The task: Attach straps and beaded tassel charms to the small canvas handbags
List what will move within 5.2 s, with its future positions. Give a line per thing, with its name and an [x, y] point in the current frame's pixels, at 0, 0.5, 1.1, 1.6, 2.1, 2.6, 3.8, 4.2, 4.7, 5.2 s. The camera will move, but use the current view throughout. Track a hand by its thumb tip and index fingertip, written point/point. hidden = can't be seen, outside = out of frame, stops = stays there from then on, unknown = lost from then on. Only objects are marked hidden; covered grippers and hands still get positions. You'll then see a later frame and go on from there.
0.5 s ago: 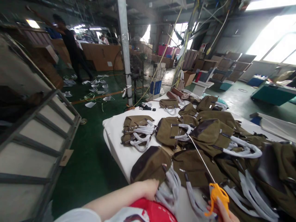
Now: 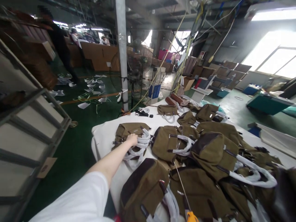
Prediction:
olive canvas handbag: [129, 132] [127, 129] outside outside outside outside outside [134, 174] [129, 170] [110, 169]
left hand: [141, 138]/[139, 135] [148, 127]/[146, 128] outside outside [189, 217]/outside [185, 207]/outside [153, 175]/[160, 165] [122, 153]/[123, 148] [125, 153]/[128, 148] [107, 146]/[109, 144]

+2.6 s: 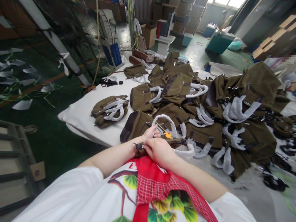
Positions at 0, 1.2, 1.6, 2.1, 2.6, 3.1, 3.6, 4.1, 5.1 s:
orange air blow gun: [168, 135] [168, 135] [167, 139] [175, 141] [187, 139] [175, 134] [171, 139] stops
olive canvas handbag: hidden hidden hidden hidden hidden hidden [134, 133] [140, 104] [207, 71]
olive canvas handbag: [137, 125] [137, 125] [137, 125] [137, 125] [137, 125] [137, 125] [137, 124] [139, 91] [207, 67]
olive canvas handbag: [155, 149] [146, 131] [113, 117] [109, 118] [90, 123] [135, 130] [134, 124] [138, 96] [211, 66]
left hand: [159, 122]/[154, 133] [130, 112]/[134, 106] [92, 104]/[92, 102] [97, 107]/[99, 104] [73, 107]/[76, 106] [143, 137]/[143, 128] [147, 145]/[146, 132] [134, 131]/[132, 122] [116, 109]/[114, 107]
right hand: [145, 148]/[145, 149] [161, 148]/[161, 149] [169, 143]/[167, 141] [174, 143]/[179, 152] [181, 144]/[186, 154] [177, 131]/[178, 132] [153, 133]/[152, 139] [168, 79]/[168, 76] [190, 98]/[190, 99]

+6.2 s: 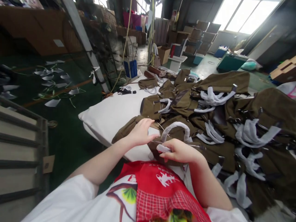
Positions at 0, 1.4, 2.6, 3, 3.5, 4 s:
left hand: [157, 135]/[156, 124] [160, 131]/[159, 140] [165, 140]/[165, 148] [159, 150]/[158, 143] [152, 142]/[156, 138] unknown
right hand: [162, 158]/[165, 160] [155, 161]/[156, 151] [186, 145]/[187, 144] [165, 152]/[168, 154] [156, 165]/[161, 165] [185, 140]/[181, 140]

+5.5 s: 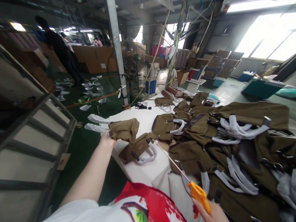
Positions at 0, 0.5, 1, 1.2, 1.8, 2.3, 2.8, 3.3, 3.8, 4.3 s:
orange air blow gun: hidden [200, 196] [188, 190] [187, 193] stops
olive canvas handbag: hidden [173, 120] [179, 125] stops
olive canvas handbag: [137, 149] [137, 149] [141, 143] [157, 134] [146, 179] [141, 180] [141, 182] [142, 181] [142, 182] [146, 184]

